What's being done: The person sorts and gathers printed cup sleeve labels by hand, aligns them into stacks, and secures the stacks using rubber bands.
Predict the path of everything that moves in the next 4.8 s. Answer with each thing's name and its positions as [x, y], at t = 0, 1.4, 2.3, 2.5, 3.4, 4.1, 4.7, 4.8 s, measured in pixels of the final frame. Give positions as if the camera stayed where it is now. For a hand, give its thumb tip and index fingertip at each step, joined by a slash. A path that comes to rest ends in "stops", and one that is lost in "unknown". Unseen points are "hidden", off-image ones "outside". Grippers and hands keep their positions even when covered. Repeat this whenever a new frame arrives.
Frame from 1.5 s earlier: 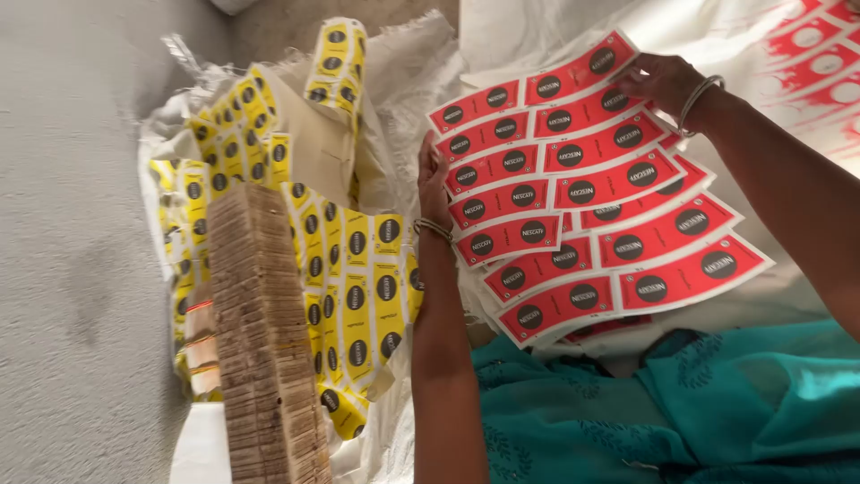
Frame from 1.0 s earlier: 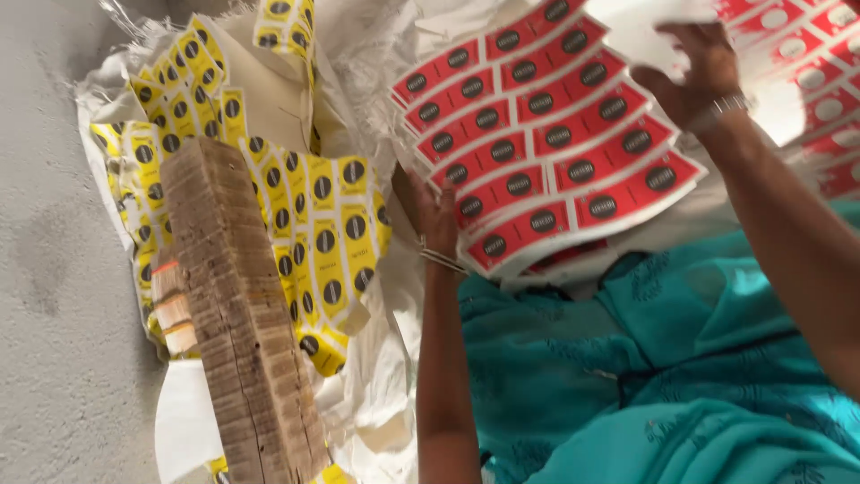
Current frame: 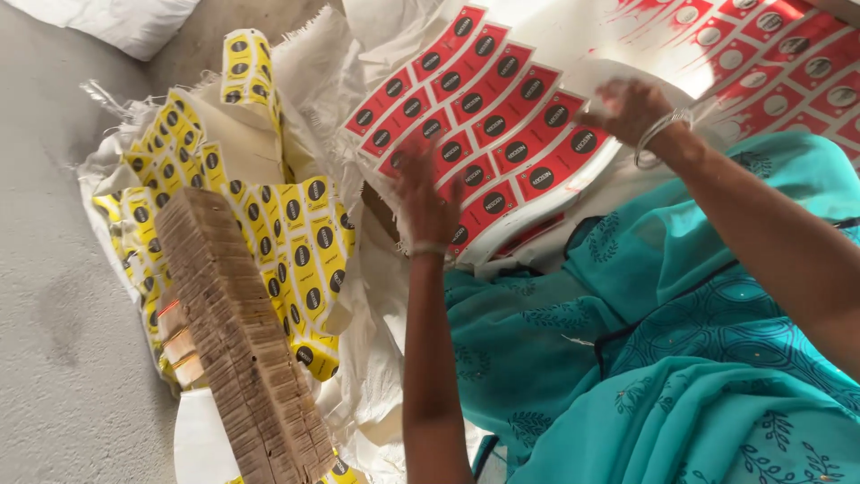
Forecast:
thick bundle of red cup sleeve labels: hidden [542, 179] [640, 244] [673, 233] [653, 273] [641, 344] [677, 372] [595, 310]
left hand: [462, 176]/[436, 141] [538, 116]/[551, 87] [607, 310]/[607, 243] [629, 321]/[646, 273] [597, 343]/[636, 284] [572, 286]/[614, 269] [610, 321]/[636, 306] [497, 272]/[559, 270]
right hand: [578, 121]/[603, 89] [559, 191]/[573, 162] [662, 208]/[624, 165] [679, 160]/[641, 121] [681, 169]/[655, 122] [616, 298]/[594, 233] [690, 385]/[621, 313] [629, 305]/[589, 246]

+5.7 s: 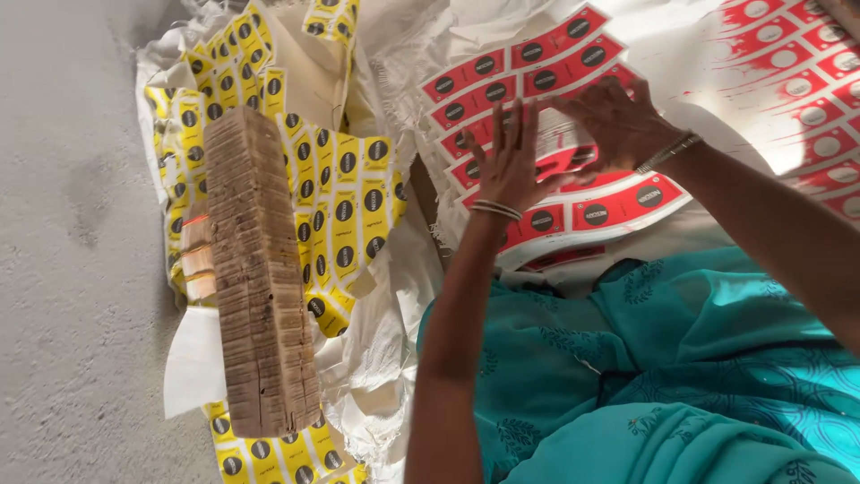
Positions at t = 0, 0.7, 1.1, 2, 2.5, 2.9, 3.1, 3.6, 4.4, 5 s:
stack of red die-cut label sheets: [544, 134] [544, 134] [544, 134] [544, 134] [544, 134] [550, 110] [540, 118] [528, 130] [544, 123] [544, 123]
thick bundle of red cup sleeve labels: [558, 145] [538, 136] [549, 143] [773, 113] stops
thin bundle of red cup sleeve labels: hidden hidden hidden hidden hidden hidden hidden [609, 155] [742, 174] [673, 168]
left hand: [572, 181]/[530, 104] [544, 169]/[493, 109] [538, 172]/[499, 99] [596, 189]/[610, 120] [591, 138]/[609, 113] [582, 136]/[599, 105] [573, 145]/[588, 116] [597, 202]/[602, 129] [586, 185]/[582, 121] [527, 44]/[493, 28]
right hand: [572, 183]/[552, 102] [554, 150]/[534, 98] [576, 149]/[568, 105] [756, 130]/[778, 110] [618, 141]/[627, 142] [632, 159]/[662, 130] [621, 182]/[652, 162] [609, 150]/[626, 131] [782, 178]/[788, 176] [704, 194]/[723, 186]

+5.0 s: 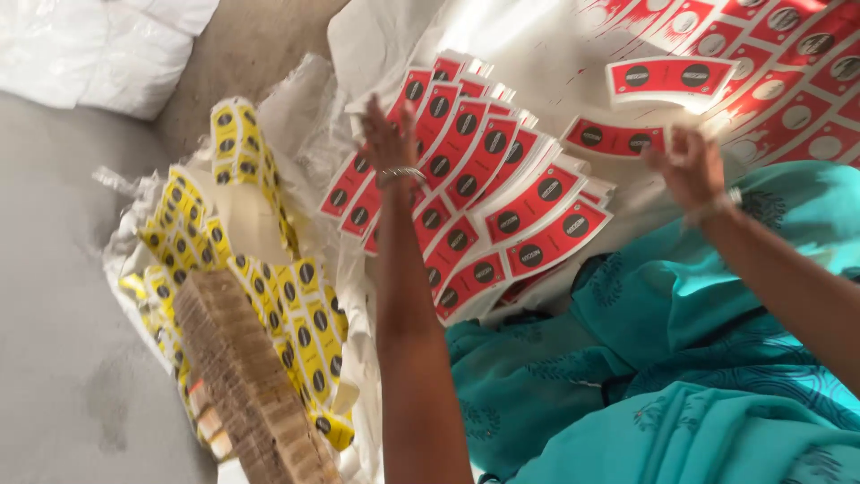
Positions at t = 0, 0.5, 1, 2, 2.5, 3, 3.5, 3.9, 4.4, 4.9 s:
stack of red die-cut label sheets: [457, 181] [482, 173] [469, 179] stops
thin bundle of red cup sleeve labels: [615, 140] [635, 138] stops
small bundle of red cup sleeve labels: hidden hidden hidden hidden [503, 126] [499, 141] [511, 135] [628, 91] [682, 67] [682, 66]
left hand: [411, 107]/[378, 101] [468, 87]/[434, 69] [542, 268]/[528, 196] [476, 121]/[488, 83] [502, 78]/[500, 71] [491, 84]/[474, 44] [499, 190]/[438, 133] [489, 178]/[426, 136] [451, 181]/[395, 159] [382, 218]/[384, 204]
right hand: [653, 161]/[671, 140] [595, 179]/[564, 180] [600, 164]/[585, 163] [511, 128]/[528, 98] [503, 141]/[516, 105] [498, 156]/[512, 128] [512, 143]/[515, 102] [700, 84]/[690, 73] [671, 101]/[700, 73] [499, 104]/[517, 68]

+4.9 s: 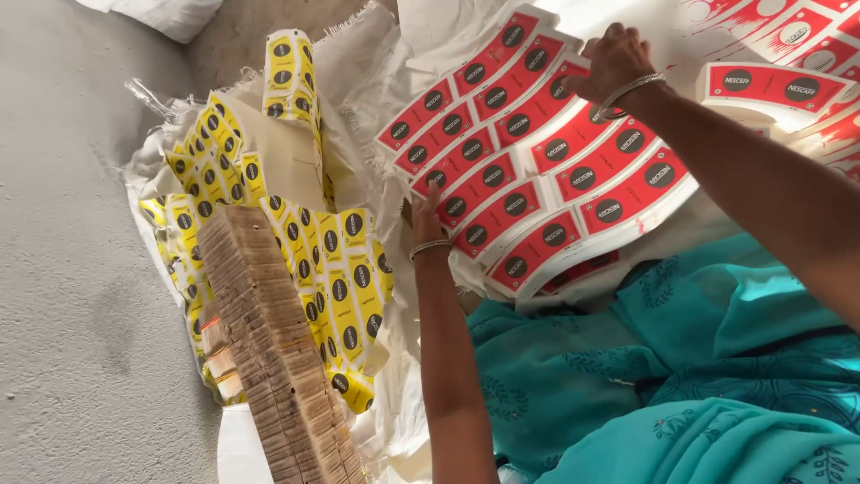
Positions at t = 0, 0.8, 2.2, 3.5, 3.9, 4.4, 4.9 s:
stack of red die-cut label sheets: [524, 155] [523, 152] [546, 155] [527, 153] [518, 151] [511, 150] [520, 149]
loose bundle of red cup sleeve labels: hidden hidden hidden hidden [504, 76] [516, 60] [520, 71]
left hand: [429, 183]/[430, 171] [441, 181]/[393, 167] [549, 157]/[509, 86] [534, 144]/[491, 91] [483, 30]/[467, 29] [510, 21]/[493, 49] [477, 42]/[461, 68]
right hand: [566, 90]/[592, 57] [558, 84]/[583, 46] [564, 89]/[560, 51] [538, 68]/[560, 30] [523, 62]/[534, 40] [506, 85]/[517, 68] [541, 58]/[549, 41]

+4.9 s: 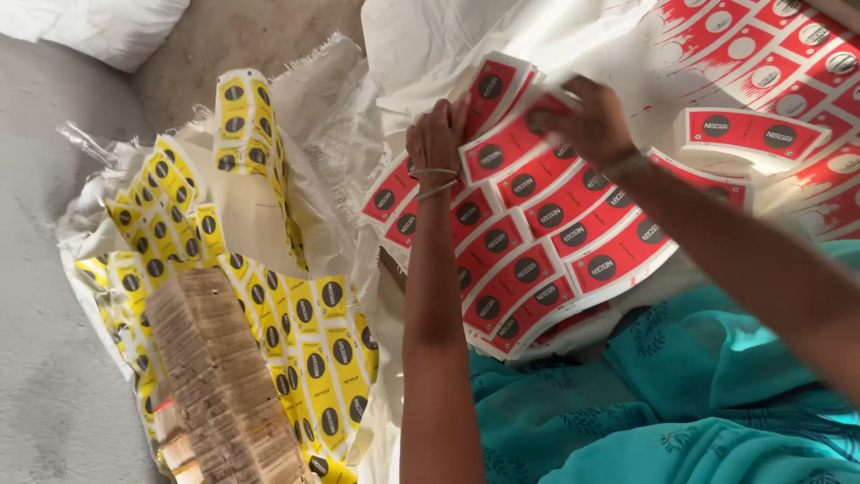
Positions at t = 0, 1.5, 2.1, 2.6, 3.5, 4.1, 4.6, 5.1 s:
stack of red die-cut label sheets: [517, 208] [542, 225] stops
loose bundle of red cup sleeve labels: [517, 134] [455, 73] [632, 213] [767, 348] [707, 180] [710, 196] [727, 207] [727, 207]
half sheet of joined red labels: hidden hidden hidden hidden hidden [462, 241] [470, 232] [480, 233]
left hand: [468, 100]/[451, 123] [452, 140]/[453, 130] [622, 209]/[595, 217] [766, 340]/[764, 304] [721, 231]/[703, 235] [695, 208]/[699, 202] [461, 315]/[455, 295] [477, 312]/[459, 293]
right hand: [540, 124]/[547, 104] [470, 81]/[476, 44] [660, 186]/[672, 121] [808, 273]/[799, 251] [754, 176]/[754, 170] [711, 204]/[710, 172] [556, 290]/[560, 273] [541, 295]/[554, 261]

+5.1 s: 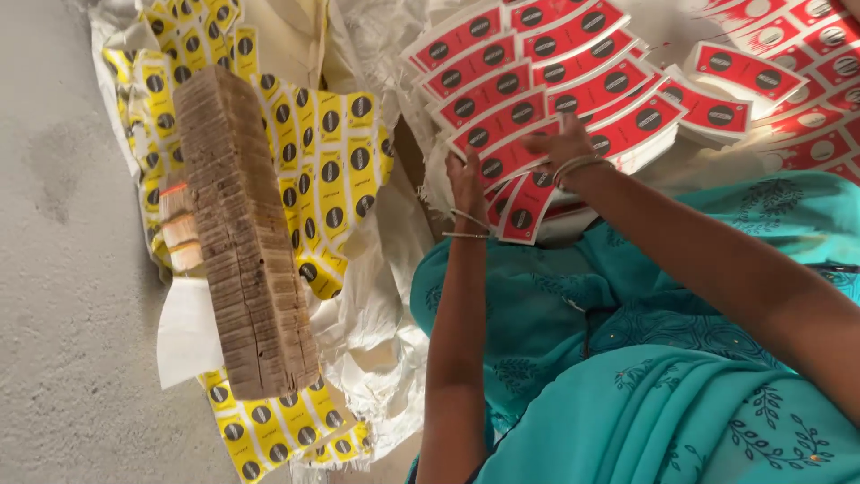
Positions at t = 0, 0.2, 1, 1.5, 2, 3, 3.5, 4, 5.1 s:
half sheet of joined red labels: [484, 97] [517, 84] [528, 58] [524, 78] [526, 64] [515, 85] [527, 87] [508, 82] [500, 101]
bundle of red cup sleeve labels: hidden hidden [610, 135] [662, 116] [647, 98] [602, 127] [617, 115] [582, 133] [599, 122]
left hand: [469, 145]/[454, 136] [492, 121]/[473, 100] [626, 36]/[601, 72] [622, 21]/[601, 64] [625, 11]/[602, 56] [604, 11]/[601, 20] [567, 48]/[574, 42] [569, 50]/[563, 54] [549, 34]/[544, 70]
right hand: [528, 137]/[545, 116] [574, 117]/[585, 101] [616, 117]/[641, 96] [666, 116]/[673, 91] [627, 120]/[636, 107] [592, 113]/[635, 81] [613, 90]/[604, 76] [586, 157]/[590, 111] [605, 96]/[601, 93]

